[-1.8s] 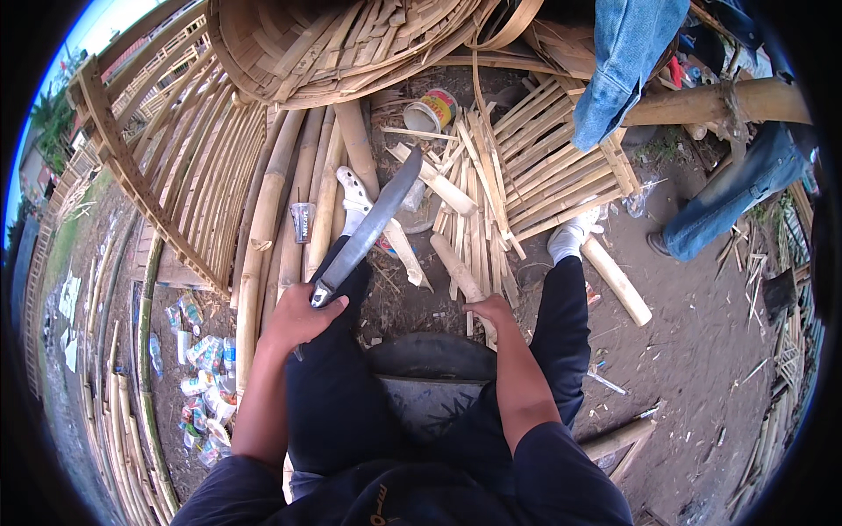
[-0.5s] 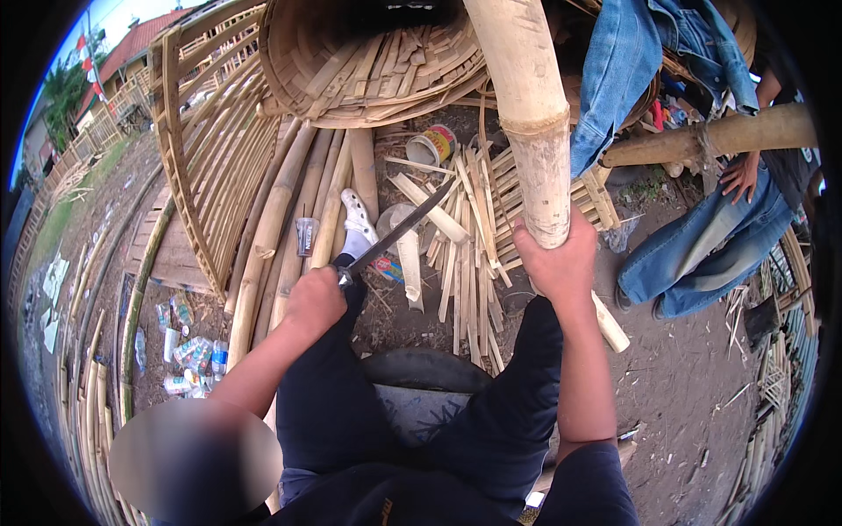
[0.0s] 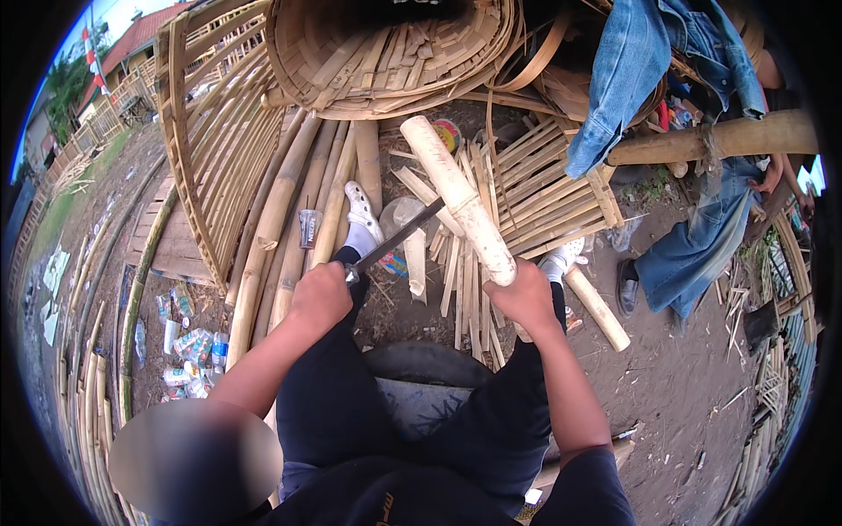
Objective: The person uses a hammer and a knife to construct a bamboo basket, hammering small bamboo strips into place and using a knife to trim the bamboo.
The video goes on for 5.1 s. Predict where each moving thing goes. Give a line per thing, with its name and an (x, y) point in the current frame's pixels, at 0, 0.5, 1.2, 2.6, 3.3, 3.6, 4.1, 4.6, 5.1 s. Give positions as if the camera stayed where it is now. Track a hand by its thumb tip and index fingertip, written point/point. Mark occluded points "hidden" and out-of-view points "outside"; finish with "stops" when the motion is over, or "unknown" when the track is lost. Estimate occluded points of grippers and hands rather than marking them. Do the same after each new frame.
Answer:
long steel machete knife: (392, 242) (400, 234) (392, 263) (411, 316) (432, 258) (436, 255) (434, 276) (435, 284) (434, 273)
thick bamboo tube mallet: (462, 204) (477, 163) (464, 234) (484, 193) (534, 219) (517, 227) (503, 228) (501, 237) (478, 222)
short bamboo slab with a split: (414, 256) (414, 256) (423, 262) (434, 303) (459, 269) (461, 271) (463, 262) (464, 260) (459, 266)
left hand: (337, 282)/(333, 283) (337, 285)/(332, 286) (363, 313)/(356, 310) (340, 339)/(344, 322) (389, 298)/(366, 297) (398, 300)/(371, 308) (409, 310)/(386, 323) (416, 314)/(391, 327) (405, 307)/(364, 311)
right hand: (491, 285)/(507, 276) (516, 251)/(534, 241) (494, 301)/(510, 296) (490, 280)/(512, 273) (487, 277)/(503, 269) (469, 282)/(482, 269) (454, 277)/(469, 265) (445, 284)/(460, 276) (452, 287)/(463, 278)

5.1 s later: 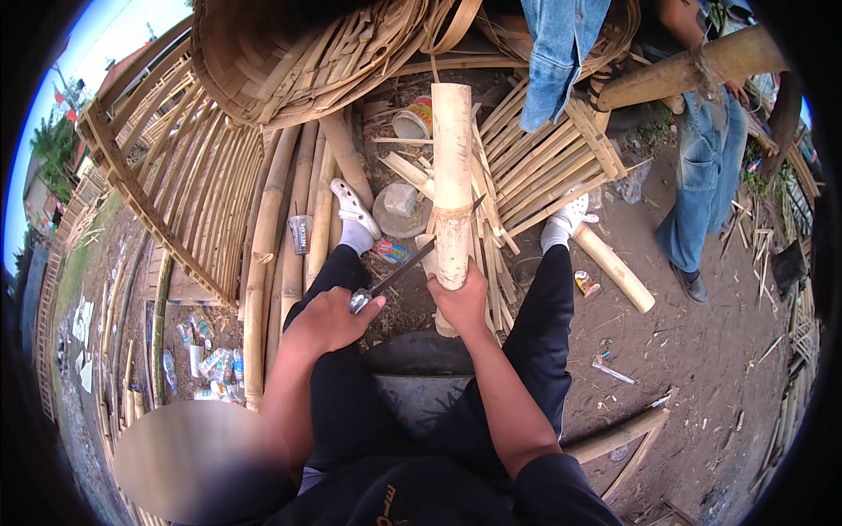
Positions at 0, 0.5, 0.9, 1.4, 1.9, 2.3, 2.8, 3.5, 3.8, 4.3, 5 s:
long steel machete knife: (409, 264) (407, 248) (416, 272) (411, 275) (413, 282) (404, 280) (399, 272) (401, 297) (407, 291) stops
thick bamboo tube mallet: (453, 200) (476, 195) (463, 189) (474, 191) (478, 197) (476, 190) (464, 227) (472, 230) (472, 238) (474, 238) (471, 184)
short bamboo slab with a split: (426, 255) (435, 266) (440, 278) (435, 273) (428, 269) (427, 272) (427, 271) (433, 281) (434, 268) stops
left hand: (382, 305)/(346, 314) (340, 296)/(332, 301) (358, 318)/(340, 311) (365, 321)/(351, 317) (382, 335)/(359, 340) (377, 326)/(354, 334) (366, 314)/(342, 321) (379, 334)/(358, 331) (393, 330)/(374, 336) (394, 332)/(373, 337) (401, 337)/(379, 340)
right hand: (435, 275)/(447, 263) (484, 277)/(500, 264) (447, 273)/(465, 262) (445, 263)/(464, 256) (443, 262)/(464, 260) (445, 261)/(465, 257) (509, 292)/(522, 277) (518, 301)/(532, 287) (519, 302)/(533, 281) (528, 295)/(535, 274) (520, 276)/(532, 252)

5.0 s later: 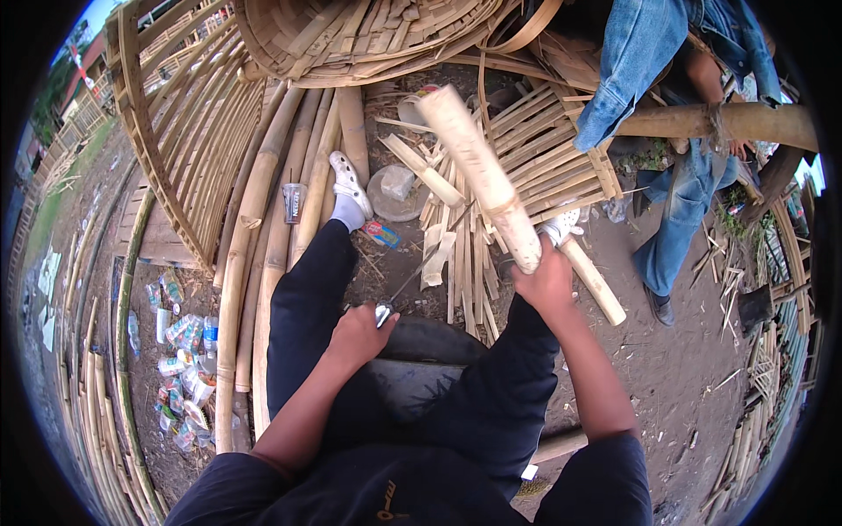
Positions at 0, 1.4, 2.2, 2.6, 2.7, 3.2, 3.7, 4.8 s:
thick bamboo tube mallet: (488, 181) (480, 239) (470, 236) (521, 148) (476, 210) (468, 228) (466, 250) (465, 249)
short bamboo slab with a split: (437, 256) (447, 245) (443, 244) (434, 236) (440, 234) (439, 232) (443, 238) (435, 229)
left hand: (397, 321)/(374, 321) (377, 309)/(371, 303) (378, 312)/(370, 304) (372, 310)/(365, 301) stops
right hand: (520, 275)/(535, 255) (507, 295)/(517, 282) (491, 300)/(501, 291) (495, 239)/(507, 229) (491, 283)/(503, 272) (491, 281)/(501, 273) (479, 301)/(489, 293) (479, 295)/(489, 288)

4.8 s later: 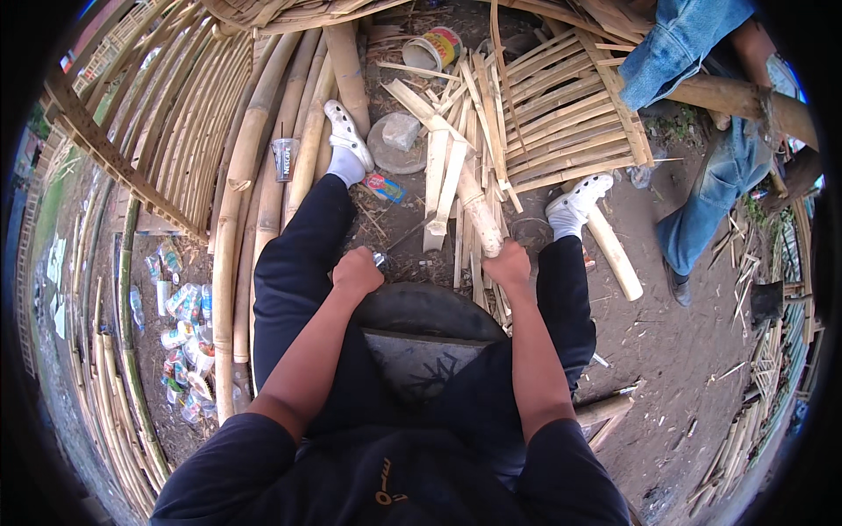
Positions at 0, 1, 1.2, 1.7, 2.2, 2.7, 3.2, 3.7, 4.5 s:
long steel machete knife: (404, 238) (402, 225) (399, 230) (390, 227) (392, 227) (399, 228) (400, 230) (402, 243) (397, 244)
thick bamboo tube mallet: (476, 206) (478, 206) (469, 203) (517, 144) (451, 194) (570, 162) (459, 208) (461, 217) (525, 147)
short bamboo slab with a split: (442, 184) (440, 174) (432, 184) (408, 167) (411, 170) (426, 174) (429, 175) (440, 198) (432, 181)
right hand: (490, 259)/(501, 251) (493, 266)/(503, 259) (485, 262)/(496, 254) (479, 215)/(496, 208) (470, 250)/(482, 241) (486, 215)/(499, 208) (478, 253)/(487, 245) (479, 260)/(491, 251) (481, 217)/(494, 208)

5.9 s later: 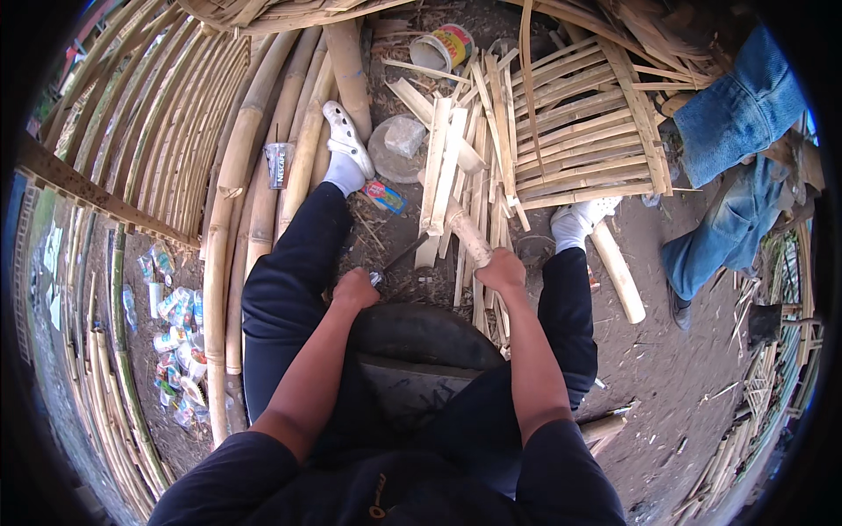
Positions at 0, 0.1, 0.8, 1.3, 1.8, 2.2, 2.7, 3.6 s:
long steel machete knife: (401, 256) (396, 258) (400, 261) (400, 270) (401, 269) (401, 276) (398, 270) (408, 277)
thick bamboo tube mallet: (464, 229) (477, 196) (456, 242) (457, 259) (473, 198) (448, 254) (467, 189) (462, 269)
short bamboo slab with a split: (442, 168) (436, 168) (429, 168) (428, 189) (429, 178) (462, 257) (403, 185) (429, 191)
left hand: (368, 293)/(363, 285) (367, 295)/(362, 286) (373, 298)/(366, 284) (372, 301)/(365, 290) (371, 300)/(365, 291) (368, 301)/(364, 290) (382, 298)/(370, 290) (397, 295)/(374, 299)
right hand: (482, 270)/(496, 259) (488, 250)/(502, 239) (479, 283)/(490, 269) (477, 292)/(486, 276) (486, 261)/(501, 251) (477, 299)/(487, 284) (485, 264)/(501, 254) (477, 292)/(493, 277)

